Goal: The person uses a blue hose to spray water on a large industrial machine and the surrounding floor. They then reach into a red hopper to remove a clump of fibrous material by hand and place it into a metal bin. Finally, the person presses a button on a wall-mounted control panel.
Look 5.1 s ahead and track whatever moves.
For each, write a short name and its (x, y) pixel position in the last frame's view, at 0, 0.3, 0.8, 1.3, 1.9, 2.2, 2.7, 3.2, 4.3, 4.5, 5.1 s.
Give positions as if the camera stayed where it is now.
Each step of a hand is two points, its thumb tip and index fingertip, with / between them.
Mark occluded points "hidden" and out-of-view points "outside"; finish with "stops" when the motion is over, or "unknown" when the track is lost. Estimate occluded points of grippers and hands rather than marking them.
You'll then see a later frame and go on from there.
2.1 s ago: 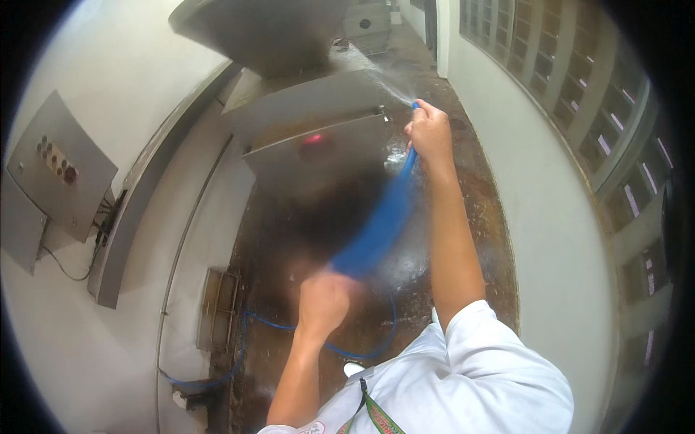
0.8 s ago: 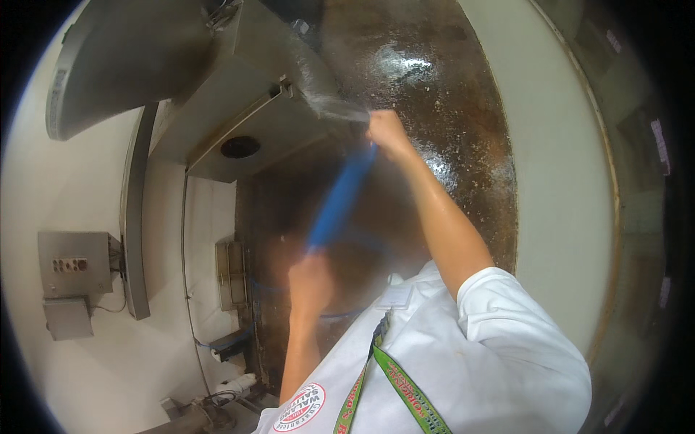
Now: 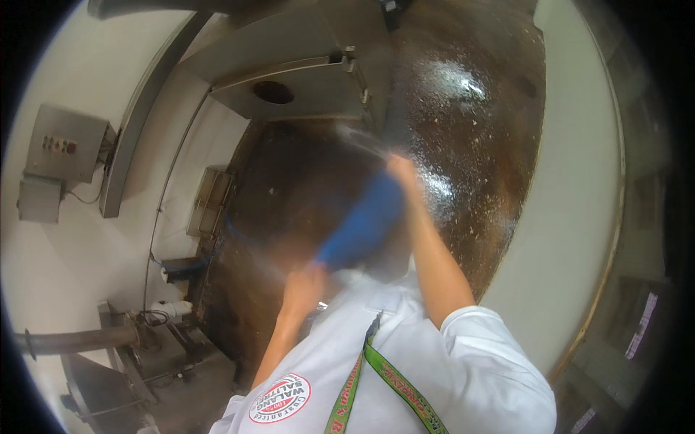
blue water hose: (364, 228) (353, 225) (213, 239) (209, 237) (214, 204) (216, 201) (186, 191) (230, 202) (365, 4) outside outside
left hand: (325, 264)/(320, 271) (307, 265)/(307, 268) (212, 282)/(221, 283) (206, 281)/(214, 284) (213, 242)/(219, 246) (209, 230)/(215, 234) (177, 217)/(185, 222) (197, 209)/(200, 212) (321, 47)/(326, 61) (422, 19)/(419, 27) outside/(478, 1)
right hand: (392, 161)/(389, 156) (397, 138)/(401, 124) (186, 163)/(196, 147) (201, 186)/(207, 172) (209, 158)/(212, 150) (212, 153)/(216, 148) (185, 149)/(190, 143) (273, 176)/(272, 178) outside outside outside

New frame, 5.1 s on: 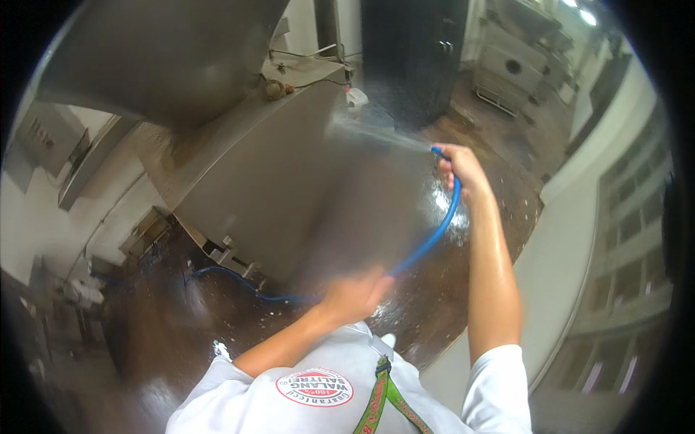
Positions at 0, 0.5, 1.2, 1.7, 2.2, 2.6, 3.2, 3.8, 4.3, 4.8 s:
blue water hose: (437, 235) (422, 160) (435, 172) (449, 133) (462, 136) (475, 131) (483, 128) (483, 125) (474, 103) (451, 131)
round metal probe with cable: (274, 89) (274, 89) (261, 96) (304, 50) (309, 44) (298, 21) (280, 50) (293, 48) (293, 56) (293, 56)
left hand: (387, 280)/(375, 283) (401, 185)/(394, 193) (266, 88)/(243, 97) (306, 53)/(288, 41) (309, 52)/(295, 37) (294, 18)/(288, 18) (276, 58)/(263, 45) (285, 68)/(279, 53) (285, 90)/(277, 78) (319, 305)/(304, 296)
right hand: (444, 150)/(431, 146) (417, 125)/(412, 128) (429, 119)/(422, 118) (418, 73)/(419, 81) (438, 80)/(431, 80) (449, 77)/(441, 75) (456, 85)/(449, 81) (451, 70)/(443, 68) (429, 45)/(423, 45) (415, 40)/(414, 47)

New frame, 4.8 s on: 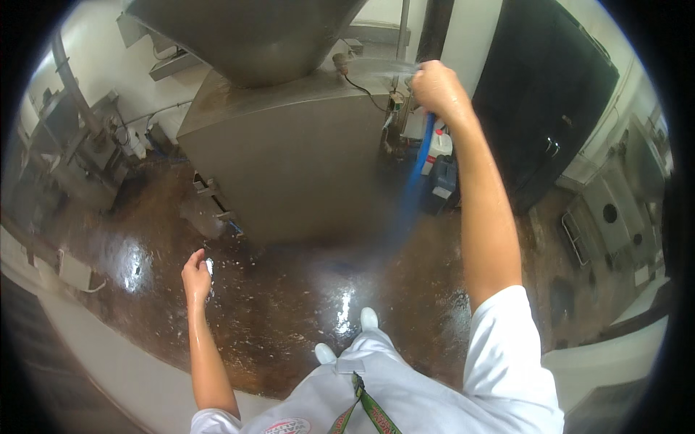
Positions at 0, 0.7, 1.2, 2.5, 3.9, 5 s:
blue water hose: (407, 212) (337, 187) (185, 221) (112, 230) (121, 170) (106, 195)
left hand: (201, 262)/(201, 250) (176, 296)/(177, 289) (106, 291)/(109, 286) (102, 201)/(103, 205) (161, 150)/(163, 151) (114, 162)/(116, 167)
right hand: (419, 82)/(419, 92) (333, 72)/(341, 80) (171, 124)/(182, 124) (119, 181)/(127, 182) (129, 170)/(130, 175) (120, 168)/(122, 172)

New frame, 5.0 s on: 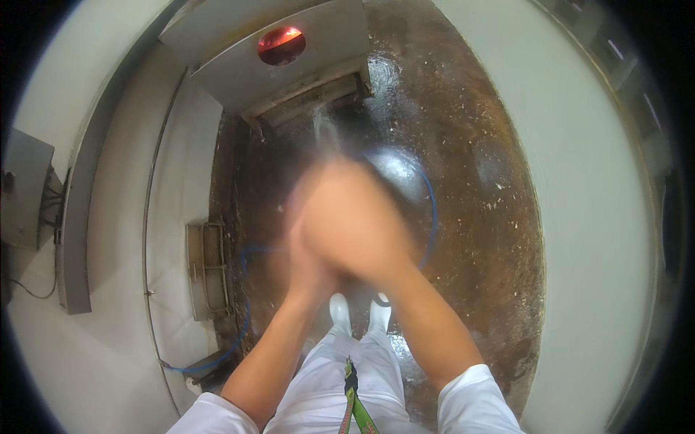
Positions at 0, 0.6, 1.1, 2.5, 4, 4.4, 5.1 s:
blue water hose: (433, 222) (442, 240) (419, 238) (197, 308) (216, 293) (203, 306) (263, 304)
water valve handle: hidden hidden hidden (147, 364) (167, 362) stops
left hand: (307, 205)/(328, 191) (299, 223)/(312, 194) (289, 231)/(312, 204) (184, 273)/(192, 261) (182, 359)/(182, 363) (179, 364)/(177, 364) (177, 365)/(174, 365)
right hand: (319, 200)/(338, 178) (307, 219)/(322, 154) (306, 226)/(329, 170) (163, 289)/(173, 286) (176, 271)/(180, 262) (167, 286)/(171, 277) (238, 309)/(244, 309)

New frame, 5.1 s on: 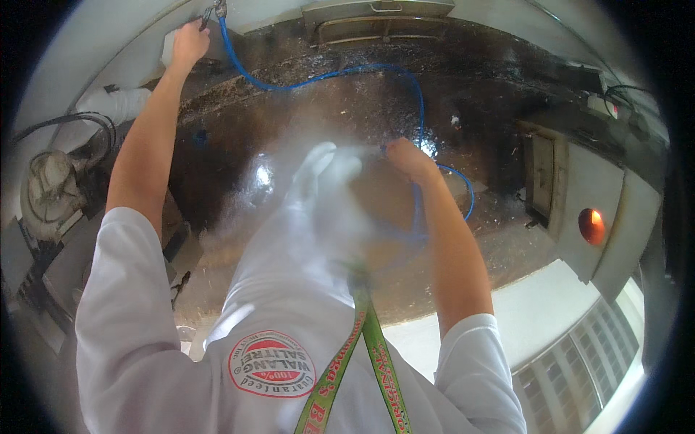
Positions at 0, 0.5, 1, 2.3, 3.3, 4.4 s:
blue water hose: (418, 222) (411, 228) (478, 227) (462, 251) (462, 257) (447, 141)
water valve handle: (206, 17) (200, 18) (179, 31) (188, 23) (188, 20) hidden
left hand: (207, 29)/(201, 20) (203, 30)/(196, 23) (172, 37)/(170, 34) (178, 36)/(171, 33) (173, 27)/(171, 24) (569, 209)/(566, 203)
right hand: (389, 158)/(385, 160) (394, 177)/(399, 184) (404, 102)/(409, 95) (543, 273)/(548, 270) (449, 161)/(459, 153) (553, 235)/(548, 231)

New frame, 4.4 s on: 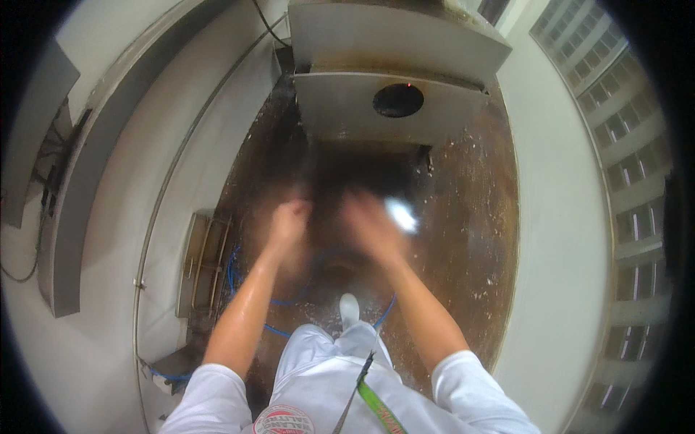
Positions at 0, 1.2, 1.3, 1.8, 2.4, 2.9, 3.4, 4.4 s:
steel machine door with round hole: (391, 109) (468, 168) (473, 171) (472, 171) (442, 143) (447, 149) (470, 177) (482, 176)
left hand: (310, 205)/(312, 202) (435, 246)/(436, 238) (448, 255)/(452, 248) (433, 253)/(445, 245) (372, 194)/(373, 186) (377, 204)/(380, 197) (441, 254)/(459, 241) (436, 262)/(459, 251)
right hand: (357, 216)/(362, 214) (439, 242)/(441, 230) (453, 251)/(455, 239) (445, 250)/(446, 236) (383, 196)/(385, 184) (398, 212)/(400, 203) (456, 253)/(461, 243) (460, 258)/(464, 248)

